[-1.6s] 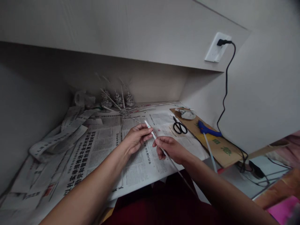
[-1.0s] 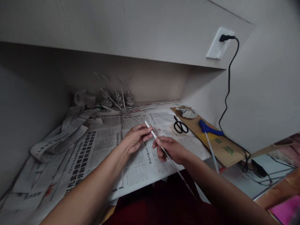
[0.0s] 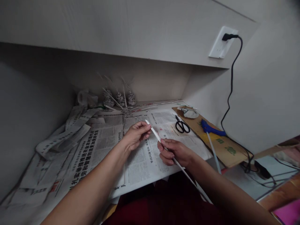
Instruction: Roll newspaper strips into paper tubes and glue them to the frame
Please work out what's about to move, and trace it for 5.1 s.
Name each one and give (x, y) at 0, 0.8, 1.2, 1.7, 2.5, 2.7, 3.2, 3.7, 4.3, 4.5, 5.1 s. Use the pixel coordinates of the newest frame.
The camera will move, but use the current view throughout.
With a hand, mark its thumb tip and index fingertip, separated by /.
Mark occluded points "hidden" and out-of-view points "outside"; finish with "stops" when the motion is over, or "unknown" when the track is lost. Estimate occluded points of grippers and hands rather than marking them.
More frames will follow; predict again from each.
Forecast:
thin rolled newspaper tube: (172, 158) (167, 157) (168, 152) (184, 145) (161, 130) (166, 132) (166, 133) (164, 131) hidden hidden hidden
left hand: (153, 126)/(148, 128) (151, 124)/(148, 126) (134, 111)/(132, 116) (138, 115)/(135, 119) (139, 119)/(139, 121) (141, 119)/(141, 120) (135, 116)/(136, 125) (153, 134)/(151, 129) (155, 150)/(158, 133) (144, 145)/(146, 135) (82, 122)/(78, 124)
right hand: (161, 141)/(162, 150) (158, 143)/(156, 151) (176, 166)/(177, 176) (177, 126)/(177, 134) (150, 115)/(149, 120) (158, 115)/(156, 119) (158, 117)/(156, 121) (157, 118)/(156, 121) (155, 121)/(158, 114) stops

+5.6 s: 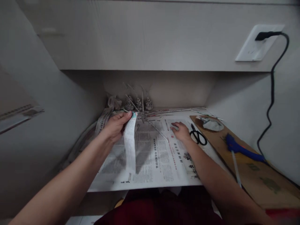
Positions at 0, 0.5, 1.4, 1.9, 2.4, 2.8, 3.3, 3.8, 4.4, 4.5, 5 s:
long newspaper strip: (130, 145) (140, 153) (138, 168) (133, 171) (150, 155) (150, 156) (156, 163) (149, 162) (147, 159) stops
left hand: (133, 113)/(133, 117) (142, 122)/(141, 128) unknown
right hand: (171, 126)/(172, 124) (148, 145)/(137, 144) (167, 123)/(168, 125) (159, 127)/(160, 130) (164, 129)/(166, 132) (206, 121)/(207, 123) (203, 120)/(207, 119) (189, 117)/(195, 114) (158, 129)/(154, 129) stops

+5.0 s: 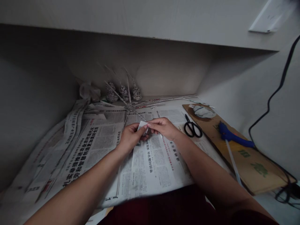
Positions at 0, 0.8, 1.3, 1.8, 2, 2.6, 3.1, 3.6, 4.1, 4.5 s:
left hand: (149, 126)/(150, 128) (149, 128)/(150, 129) (150, 127)/(151, 131) (150, 127)/(150, 131) (150, 127)/(150, 131) (151, 129)/(149, 132) (151, 134)/(149, 135) (151, 130)/(150, 132) (151, 130)/(150, 132) (151, 133)/(150, 134)
right hand: (148, 125)/(144, 124) (148, 122)/(148, 126) (149, 120)/(148, 123) (149, 123)/(146, 123) (149, 122)/(147, 124) stops

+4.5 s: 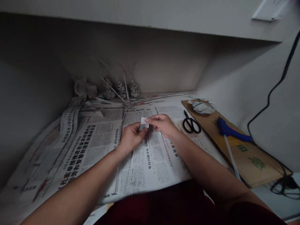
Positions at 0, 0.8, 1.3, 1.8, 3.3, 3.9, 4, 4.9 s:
left hand: (149, 130)/(149, 131) (149, 125)/(148, 129) (148, 125)/(149, 129) (150, 131)/(150, 131) (153, 129)/(153, 132) (153, 129)/(154, 130) (153, 129)/(154, 130) (156, 133)/(156, 136)

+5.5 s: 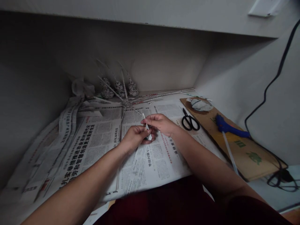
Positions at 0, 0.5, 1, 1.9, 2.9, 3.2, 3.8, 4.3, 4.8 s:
long newspaper strip: (140, 157) (139, 157) (139, 156) (139, 155) (139, 153) (140, 151) (141, 150) (142, 148) (142, 148)
right hand: (143, 121)/(145, 123) (143, 121)/(147, 123) (145, 120)/(148, 122) (150, 111)/(150, 114) (147, 123)/(143, 124) (145, 124)/(148, 124) (145, 119)/(148, 121) (146, 121)/(147, 122) (147, 118)/(150, 120)

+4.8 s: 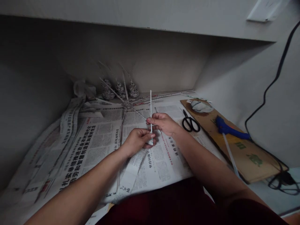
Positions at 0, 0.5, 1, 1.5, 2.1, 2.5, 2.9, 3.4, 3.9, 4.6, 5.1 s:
long newspaper strip: (143, 149) (143, 149) (145, 148) (145, 148) (147, 145) (147, 145) (146, 143) (148, 143) (151, 143) (152, 142) (153, 141)
right hand: (148, 120)/(151, 122) (147, 122)/(149, 124) (149, 120)/(147, 122) (147, 125)/(147, 127) (195, 104)/(196, 102) (198, 106)/(203, 102) (148, 116)/(143, 119) (147, 121)/(146, 123) (149, 121)/(150, 123) (150, 119)/(152, 121) (151, 118)/(149, 122)

